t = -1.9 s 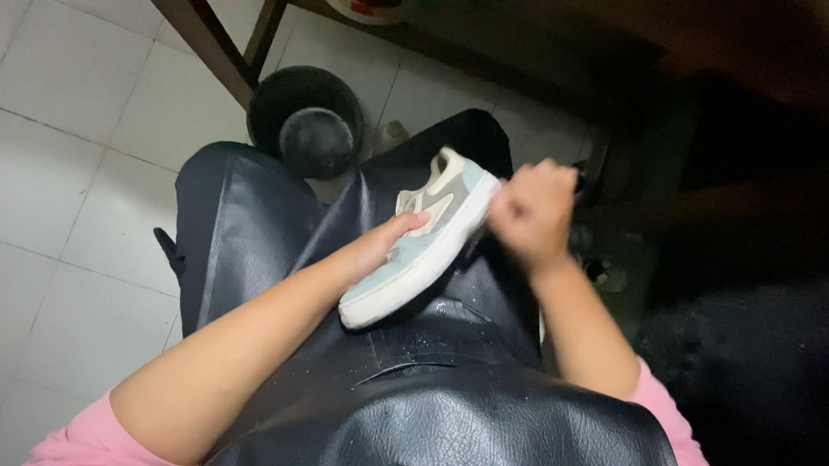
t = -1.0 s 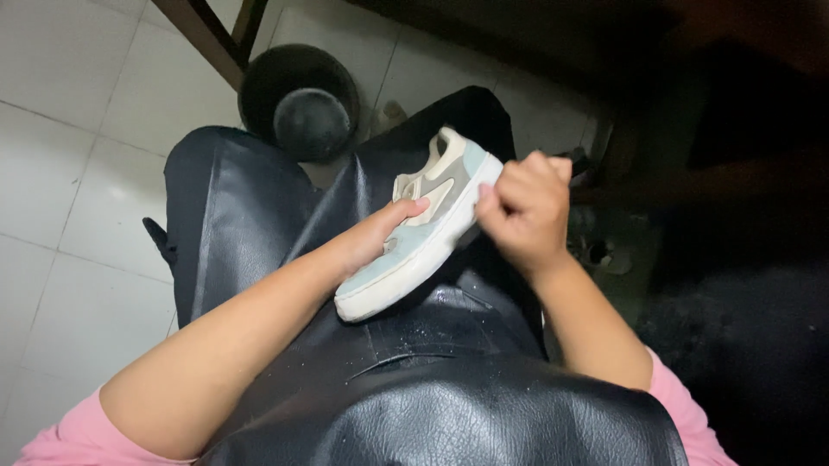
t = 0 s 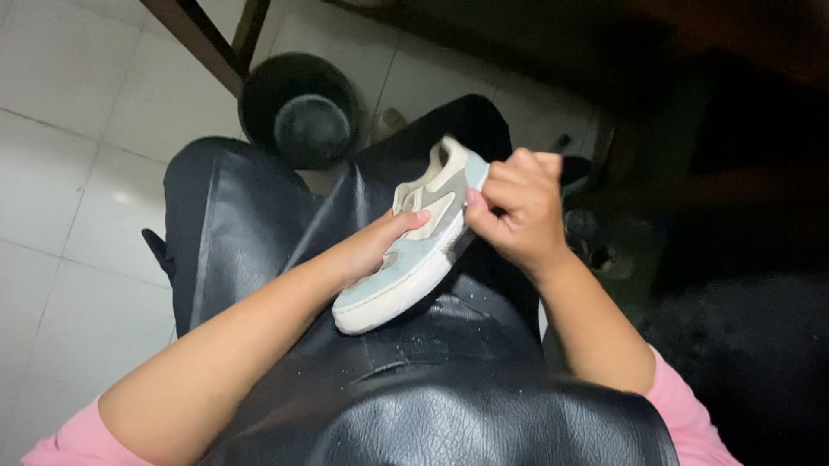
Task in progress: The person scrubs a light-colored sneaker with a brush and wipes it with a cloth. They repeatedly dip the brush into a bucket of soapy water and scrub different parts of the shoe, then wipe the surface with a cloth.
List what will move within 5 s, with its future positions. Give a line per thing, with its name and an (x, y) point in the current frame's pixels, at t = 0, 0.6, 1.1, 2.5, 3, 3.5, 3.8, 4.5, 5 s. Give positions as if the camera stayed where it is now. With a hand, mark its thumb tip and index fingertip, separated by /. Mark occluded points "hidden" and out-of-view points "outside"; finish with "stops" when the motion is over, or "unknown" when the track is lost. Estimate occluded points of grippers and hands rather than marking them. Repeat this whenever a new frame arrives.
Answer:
dark long-handled brush: (499, 201) (523, 161) (481, 232) (541, 181) (473, 253) (518, 174) (494, 221) (511, 205) (565, 177)
left hand: (429, 215)/(424, 206) (421, 222)/(416, 211) (433, 219)/(429, 207) (427, 212)/(423, 207) (429, 211)/(428, 211) (426, 211)/(426, 209) (429, 213)/(426, 209) (436, 225)/(429, 198) (414, 245)/(423, 163)
right hand: (466, 186)/(496, 217) (523, 136)/(540, 168) (425, 237)/(459, 259) (549, 151)/(561, 177) (435, 237)/(467, 271) (516, 153)/(533, 183) (482, 197)/(502, 227) (475, 192)/(502, 224) (576, 150)/(591, 179)

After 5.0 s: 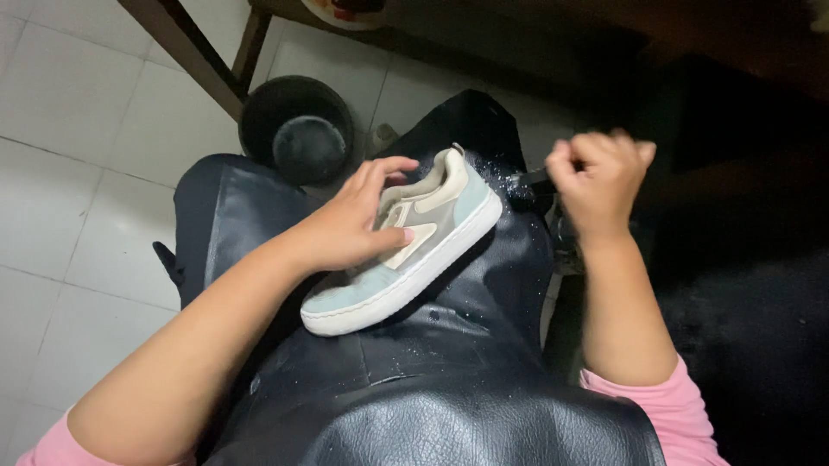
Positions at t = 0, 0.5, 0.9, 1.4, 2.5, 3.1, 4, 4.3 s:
light blue and white sneaker: (408, 250) (428, 236) (423, 227) (406, 228) (402, 235) (403, 240) (394, 223) (386, 218)
dark long-handled brush: (551, 175) (560, 210) (599, 176) (530, 202) (536, 140) (509, 179) (523, 198) (525, 165)
left hand: (410, 240)/(416, 163) (462, 190)/(442, 208) (429, 194)/(389, 229) (415, 198)/(381, 231) (421, 201)/(394, 234) (416, 213)/(391, 243) (401, 227)/(365, 248) (392, 227)/(354, 250)
right hand: (560, 148)/(575, 175) (524, 182)/(544, 229) (557, 146)/(590, 203) (455, 196)/(497, 227) (466, 148)/(481, 167) (443, 185)/(482, 208) (456, 184)/(498, 222) (471, 151)/(506, 187)

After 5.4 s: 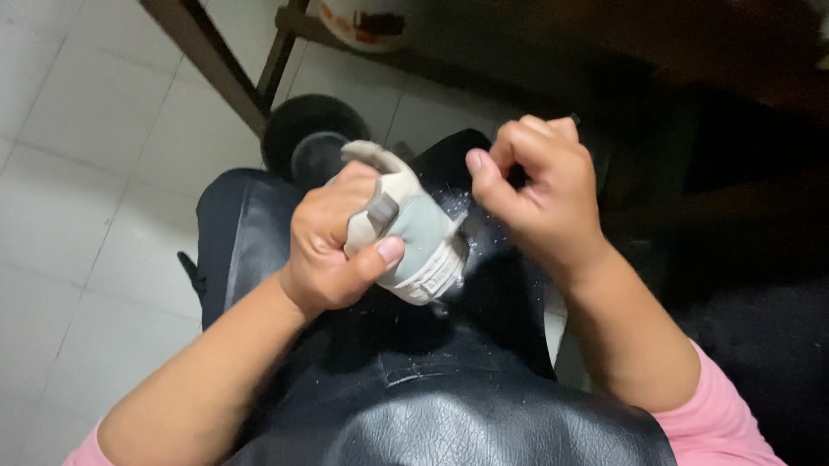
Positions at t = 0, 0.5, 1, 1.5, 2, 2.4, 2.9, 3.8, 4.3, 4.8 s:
light blue and white sneaker: (408, 230) (406, 217) (404, 225) (403, 231) (394, 238) (384, 254) (381, 262) (382, 239) (495, 130) (611, 58)
dark long-handled brush: (512, 181) (551, 160) (551, 170) (531, 200) (520, 177) (513, 180) (468, 222) (503, 211) outside outside
left hand: (396, 239)/(358, 257) (400, 212)/(364, 237) (402, 208)/(359, 240) (403, 205)/(361, 237) (392, 217)/(355, 250) (380, 250)/(337, 282) (379, 264)/(338, 293) (352, 264)/(332, 273) (483, 61)/(453, 126) outside
right hand: (475, 159)/(504, 187) (498, 140)/(539, 175) (499, 156)/(524, 190) (461, 190)/(493, 228) (474, 157)/(501, 181) (469, 167)/(496, 185) (428, 200)/(459, 223) (452, 180)/(482, 210) outside outside

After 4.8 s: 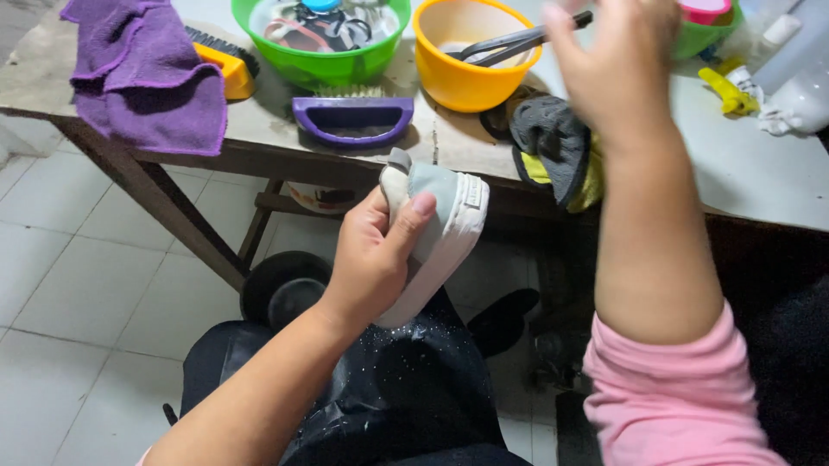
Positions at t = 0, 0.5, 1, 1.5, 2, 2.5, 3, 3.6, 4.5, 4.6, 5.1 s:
light blue and white sneaker: (430, 239) (429, 244) (385, 337) (364, 342) (375, 371) (361, 365) (308, 313) (304, 313) (306, 322) stops
gray and yellow cloth: (554, 146) (530, 175) (371, 284) (373, 436) (392, 305) (379, 385) (356, 390) (329, 385) (464, 276) (398, 342) (413, 261)
left hand: (427, 201)/(439, 198) (462, 260)/(424, 265) (360, 238)/(370, 252) (363, 285)/(352, 289) (370, 321)/(344, 319) (321, 336)/(314, 322) (286, 295)/(339, 310) (276, 295)/(329, 300) (291, 304)/(318, 298) (295, 299)/(319, 291) (293, 301)/(332, 302)
right hand: (561, 30)/(592, 36) (539, 179)/(541, 142) (395, 327)/(381, 295) outside/(383, 445) (404, 317)/(398, 304) (407, 421)/(393, 394) (370, 437)/(347, 412) (355, 404)/(331, 416) (477, 314)/(464, 297) (430, 379)/(405, 363) (408, 269)/(419, 261)

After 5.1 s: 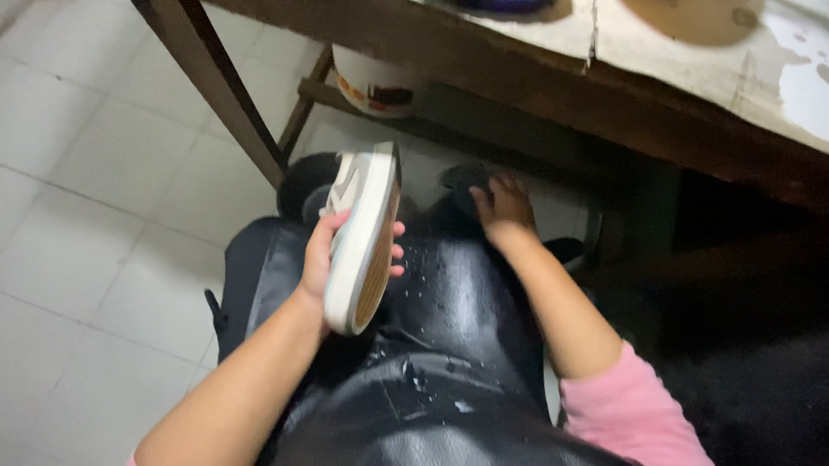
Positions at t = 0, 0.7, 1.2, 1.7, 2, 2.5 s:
light blue and white sneaker: (363, 237) (340, 256) (413, 276) (437, 286) (468, 298) (443, 289)
gray and yellow cloth: (473, 192) (467, 182) (473, 241) (482, 343) (623, 232) (560, 281)
left hand: (347, 213)/(389, 222) (355, 242)/(393, 216) (380, 284)/(420, 269) (422, 305)/(456, 208) (435, 321)/(494, 220) (439, 282)/(457, 200)
right hand: (466, 199)/(479, 193) (472, 187)/(481, 185) (485, 229)/(491, 215) (477, 327)/(468, 311) (634, 263)/(639, 219) (593, 311)/(583, 293)

